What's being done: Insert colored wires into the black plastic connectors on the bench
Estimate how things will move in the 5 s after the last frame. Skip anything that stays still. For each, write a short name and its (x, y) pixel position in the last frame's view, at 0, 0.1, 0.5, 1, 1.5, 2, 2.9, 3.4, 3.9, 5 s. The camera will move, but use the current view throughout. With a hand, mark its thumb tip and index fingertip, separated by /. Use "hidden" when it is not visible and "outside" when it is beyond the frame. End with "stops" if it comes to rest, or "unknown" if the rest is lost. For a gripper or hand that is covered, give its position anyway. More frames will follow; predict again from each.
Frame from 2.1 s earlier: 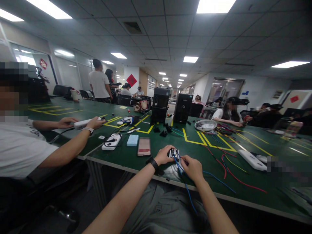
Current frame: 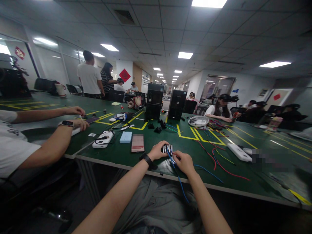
blue wire: (204, 169) (203, 169) (203, 169) (205, 171) (204, 170) (205, 170) (204, 168) (205, 170) (204, 170) (208, 178)

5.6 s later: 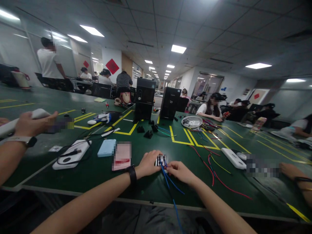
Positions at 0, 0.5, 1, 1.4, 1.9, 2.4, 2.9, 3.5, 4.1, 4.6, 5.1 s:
blue wire: (169, 174) (177, 174) (171, 167) (168, 163) (170, 160) (170, 158) (169, 161) (168, 164) stops

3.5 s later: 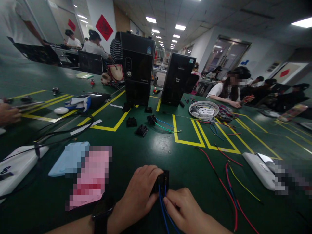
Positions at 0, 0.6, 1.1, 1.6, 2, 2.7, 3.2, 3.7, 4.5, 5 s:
right hand: (165, 202)/(174, 212) (168, 199)/(175, 210) (169, 199)/(175, 210) (170, 197)/(175, 209) (169, 197)/(174, 208) (167, 198)/(173, 210) (169, 200)/(176, 211) (168, 203)/(176, 215) (169, 205)/(178, 219) (170, 200)/(179, 213)

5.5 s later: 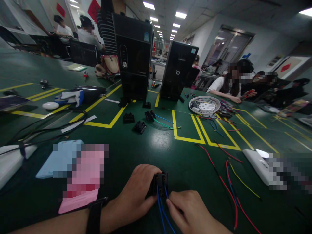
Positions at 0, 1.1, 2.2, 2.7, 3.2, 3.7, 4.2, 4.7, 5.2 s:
right hand: (168, 203)/(175, 214) (169, 204)/(174, 218) (168, 201)/(171, 211) (169, 202)/(175, 217) (172, 201)/(181, 214) (172, 200)/(180, 212) (170, 201)/(177, 213) (170, 207)/(179, 218) (171, 202)/(166, 196)

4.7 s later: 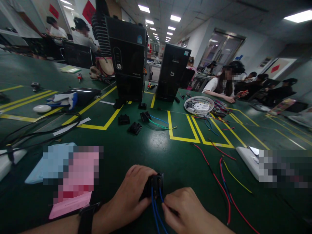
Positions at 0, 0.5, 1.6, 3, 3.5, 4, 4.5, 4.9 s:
blue wire: (161, 196) (162, 194) (176, 215) (161, 190) (162, 189) (184, 203) (225, 196) (223, 182)
right hand: (164, 206)/(173, 216) (165, 201)/(160, 196) (159, 190)/(160, 188) (157, 194)/(165, 198) (155, 193)/(160, 189) (188, 160)/(189, 161) (208, 146)/(209, 145) (207, 146)/(207, 146)

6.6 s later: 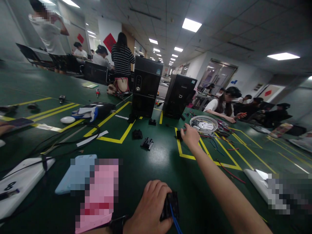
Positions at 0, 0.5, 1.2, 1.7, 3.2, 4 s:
black connector with blue wires: (171, 205) (172, 207) (171, 205) (172, 206) (167, 193) (166, 195)
black plastic connector: (147, 144) (149, 142) (164, 141) stops
left hand: (168, 218)/(175, 198) (171, 221)/(173, 196) (173, 221)/(173, 195) (174, 218)/(172, 195) (161, 205)/(168, 185) (157, 208)/(167, 187)
right hand: (181, 129)/(184, 125) (146, 143)/(150, 138) (171, 137)/(172, 136) (168, 137)/(168, 136) (172, 196)/(176, 209) (169, 211)/(169, 214)

